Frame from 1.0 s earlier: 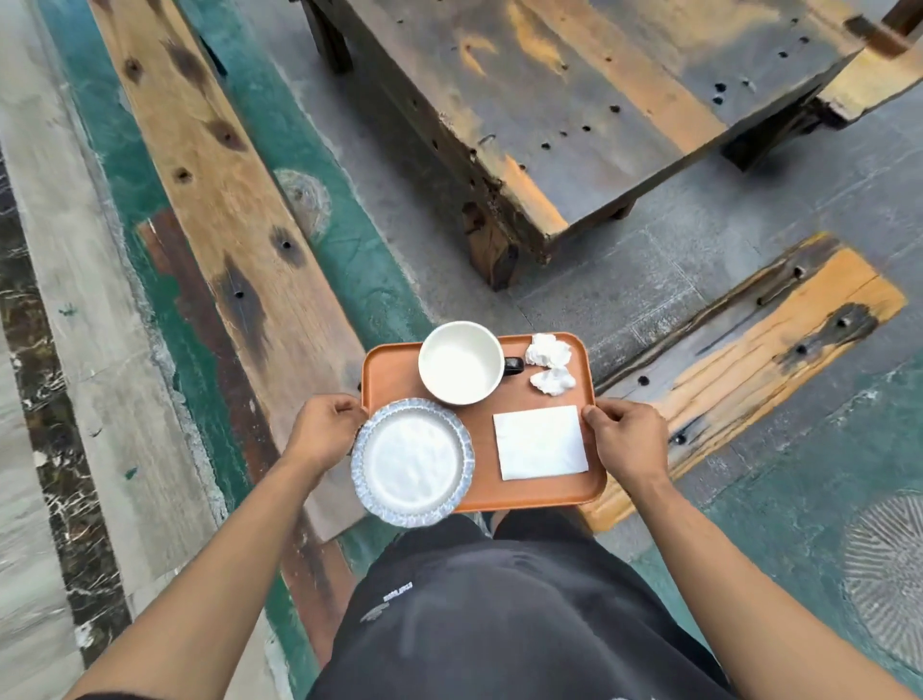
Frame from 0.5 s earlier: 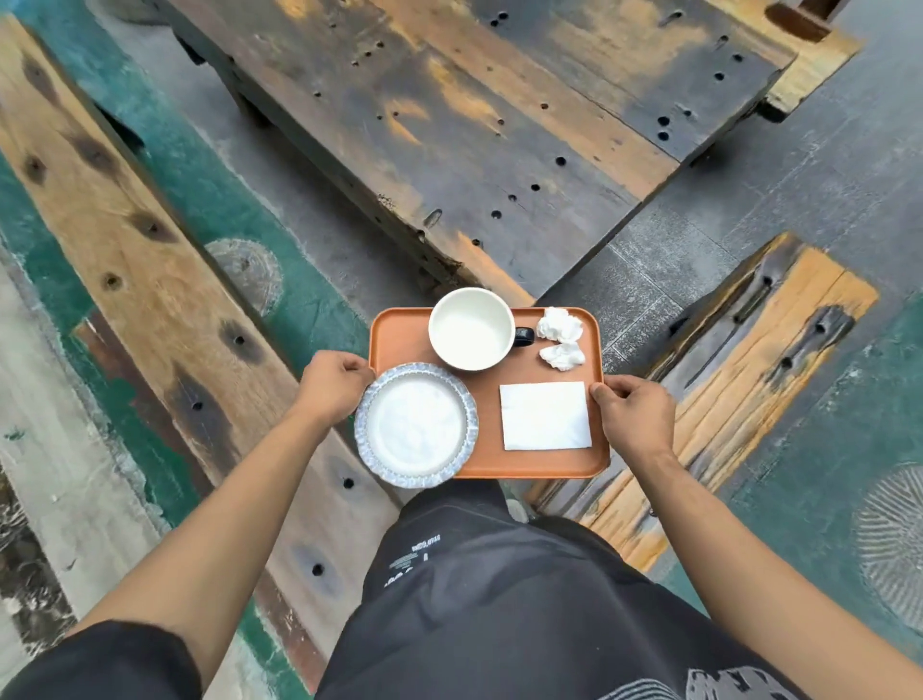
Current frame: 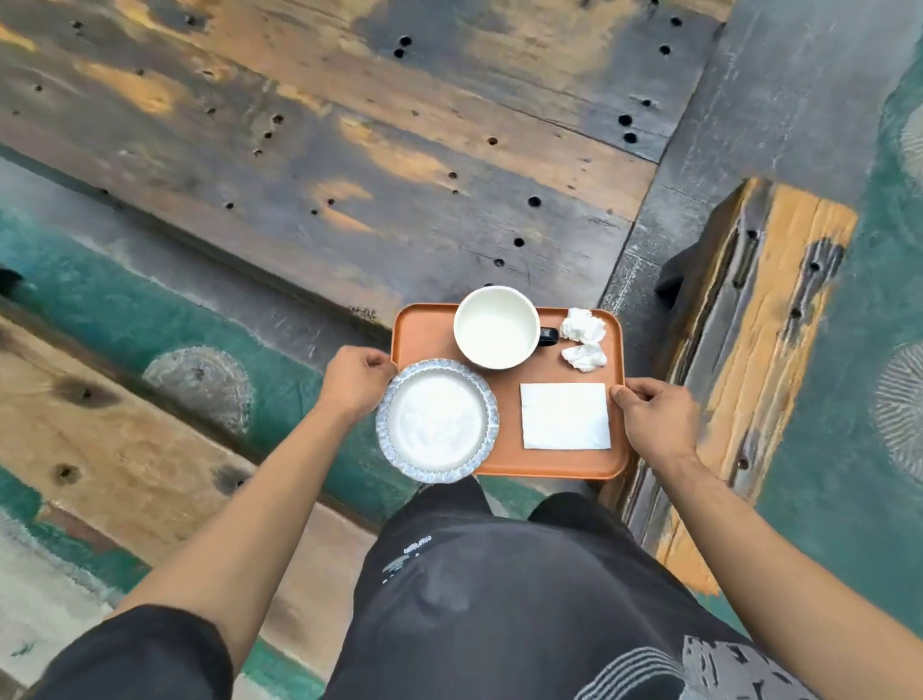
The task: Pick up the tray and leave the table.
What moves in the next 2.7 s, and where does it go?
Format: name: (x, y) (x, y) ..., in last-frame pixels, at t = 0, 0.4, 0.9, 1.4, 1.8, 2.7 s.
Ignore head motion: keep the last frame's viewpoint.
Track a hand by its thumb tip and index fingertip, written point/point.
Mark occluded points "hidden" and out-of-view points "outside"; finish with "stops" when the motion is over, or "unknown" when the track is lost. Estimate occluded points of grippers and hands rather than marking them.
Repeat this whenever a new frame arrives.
orange tray with cup, plate and napkins: (508, 391) (482, 325) (486, 299) (491, 290) stops
left hand: (390, 367)/(393, 383) (381, 287)/(375, 301) (400, 251)/(401, 259) (404, 245)/(406, 254) (411, 249)/(413, 255) (411, 249)/(412, 253)
right hand: (617, 383)/(617, 384) (583, 337)/(583, 342) (578, 323)/(578, 330) (579, 315)/(583, 323) (578, 320)/(582, 326) (578, 322)/(577, 329)

